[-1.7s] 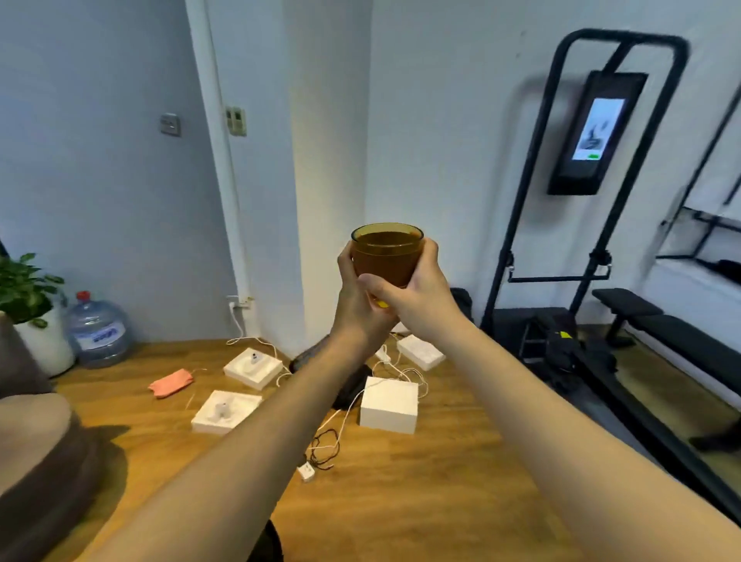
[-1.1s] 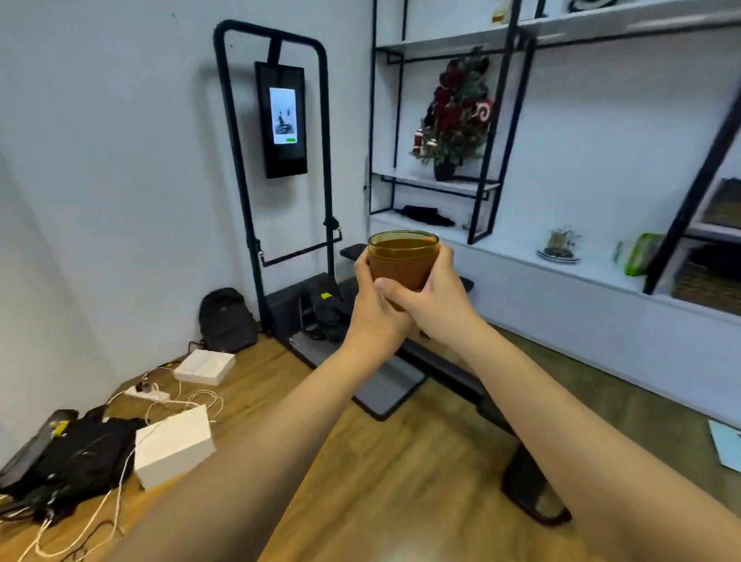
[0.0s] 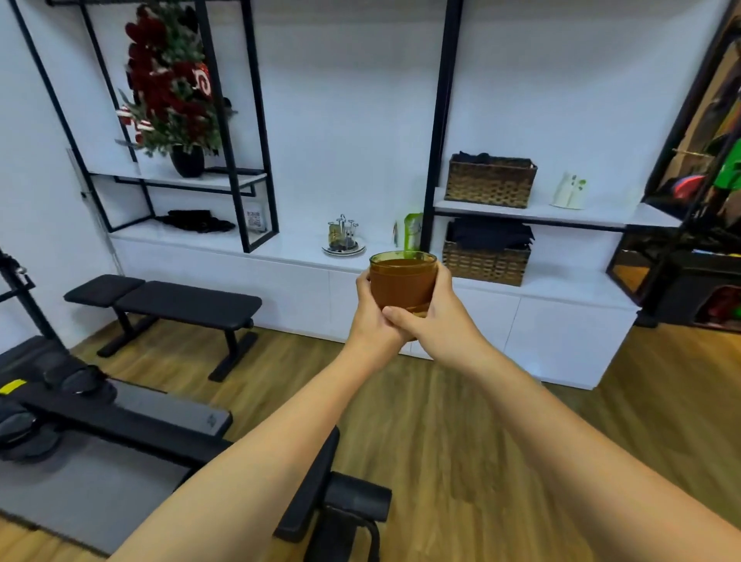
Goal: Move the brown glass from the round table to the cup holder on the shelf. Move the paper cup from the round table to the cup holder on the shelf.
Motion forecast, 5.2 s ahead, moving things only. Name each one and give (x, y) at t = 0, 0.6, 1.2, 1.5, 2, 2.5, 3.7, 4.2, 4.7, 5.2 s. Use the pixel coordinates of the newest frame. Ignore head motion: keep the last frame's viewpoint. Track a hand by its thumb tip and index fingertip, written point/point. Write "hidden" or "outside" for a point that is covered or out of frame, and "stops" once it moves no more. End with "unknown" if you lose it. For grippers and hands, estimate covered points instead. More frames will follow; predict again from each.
brown glass: (403, 282) (448, 221) (426, 205) (401, 198) (374, 197) (361, 189) (359, 226) (359, 234) stops
left hand: (417, 320)/(386, 271) (468, 238)/(440, 210) (441, 214)/(416, 193) (413, 206)/(390, 185) (382, 203)/(373, 182) (366, 189)/(359, 177) (361, 221)/(354, 216) (360, 229)/(355, 225) (357, 213)/(354, 212) (344, 137)/(339, 126)
right hand: (385, 306)/(420, 255) (446, 227)/(462, 201) (426, 205)/(432, 193) (399, 193)/(401, 190) (377, 183)/(373, 193) (363, 173)/(362, 188) (357, 213)/(357, 219) (359, 225)/(358, 229) (357, 209)/(359, 214) (351, 138)/(353, 131)

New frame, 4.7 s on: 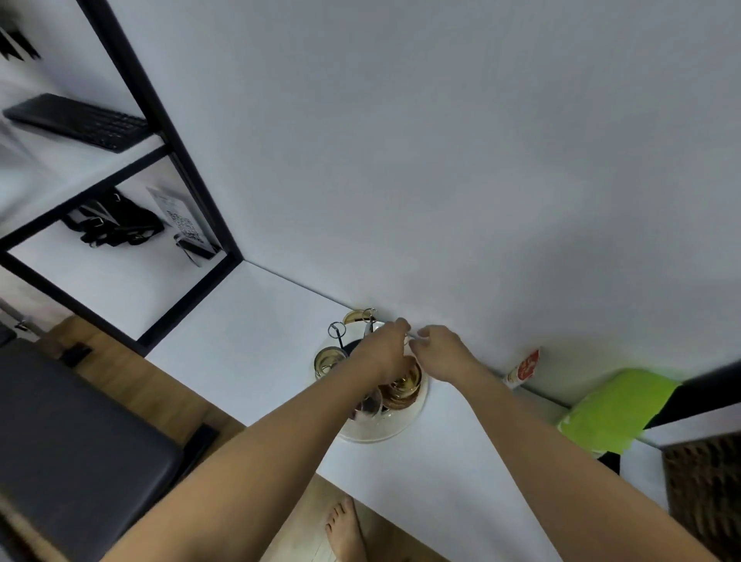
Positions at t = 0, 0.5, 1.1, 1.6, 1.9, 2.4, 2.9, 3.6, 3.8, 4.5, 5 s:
left hand: (409, 357)/(404, 333) (360, 67)/outside unknown
right hand: (413, 340)/(418, 336) (418, 86)/(441, 3) unknown

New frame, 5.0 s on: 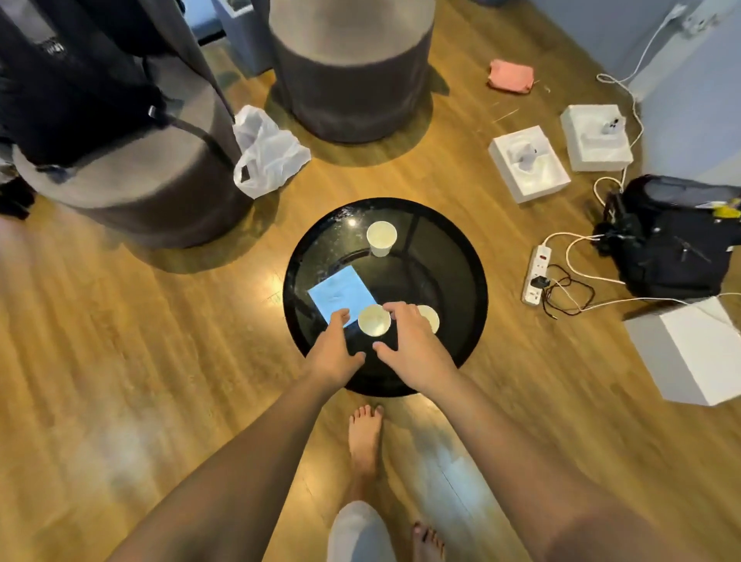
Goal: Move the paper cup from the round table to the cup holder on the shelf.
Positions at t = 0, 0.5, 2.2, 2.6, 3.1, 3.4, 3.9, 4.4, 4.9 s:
left hand: (365, 355)/(346, 311) (375, 342)/(368, 312) unknown

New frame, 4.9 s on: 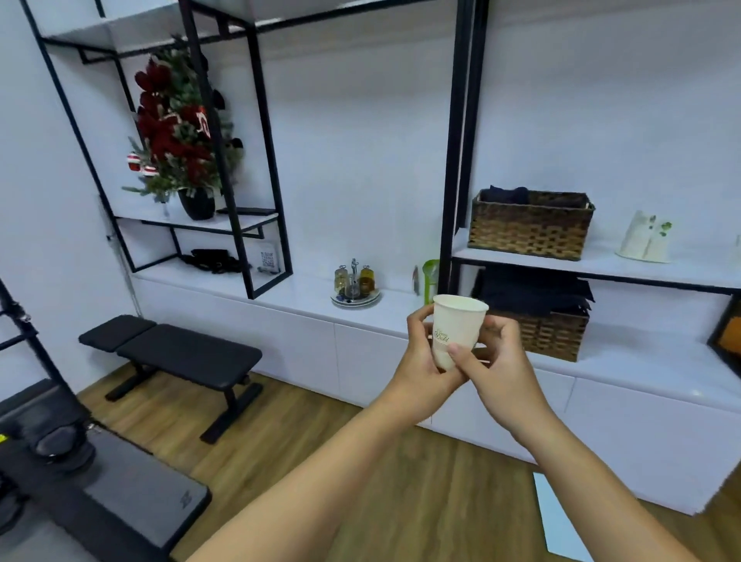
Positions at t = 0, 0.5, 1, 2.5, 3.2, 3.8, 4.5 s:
white paper cup: (457, 328) (432, 275) (387, 240) (339, 245) (341, 263) stops
left hand: (473, 362)/(440, 306) (443, 292)/(421, 270) (393, 255)/(380, 237) (343, 249)/(342, 246) (343, 267)/(344, 265) (338, 227)/(340, 226) (313, 184)/(312, 177)
right hand: (449, 346)/(474, 320) (429, 288)/(441, 273) (384, 252)/(396, 244) (342, 244)/(344, 250) (346, 262)/(346, 266) (343, 223)/(343, 225) (320, 177)/(318, 176)

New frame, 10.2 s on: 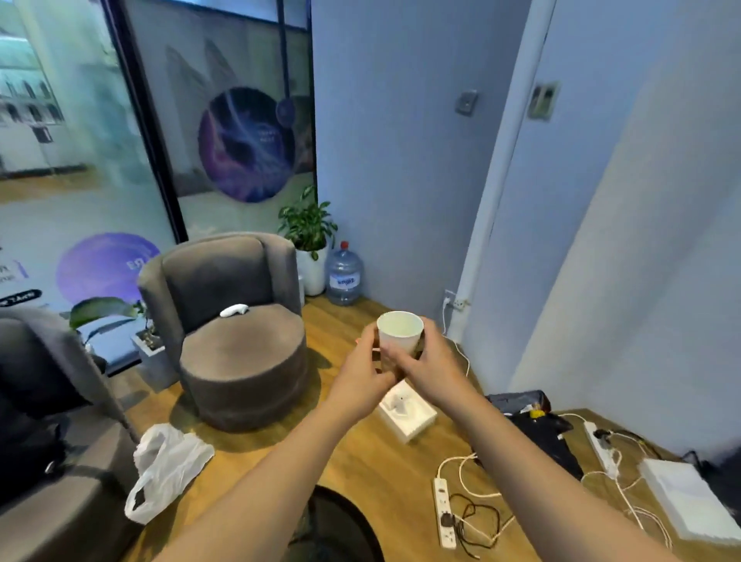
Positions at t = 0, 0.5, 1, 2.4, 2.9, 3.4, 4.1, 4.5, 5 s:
white paper cup: (399, 334) (478, 276) (735, 325) hidden hidden hidden hidden hidden hidden
left hand: (407, 368)/(392, 323) (484, 314)/(465, 262) outside/(715, 293) unknown
right hand: (383, 344)/(406, 317) (454, 289)/(489, 254) (709, 344)/outside unknown

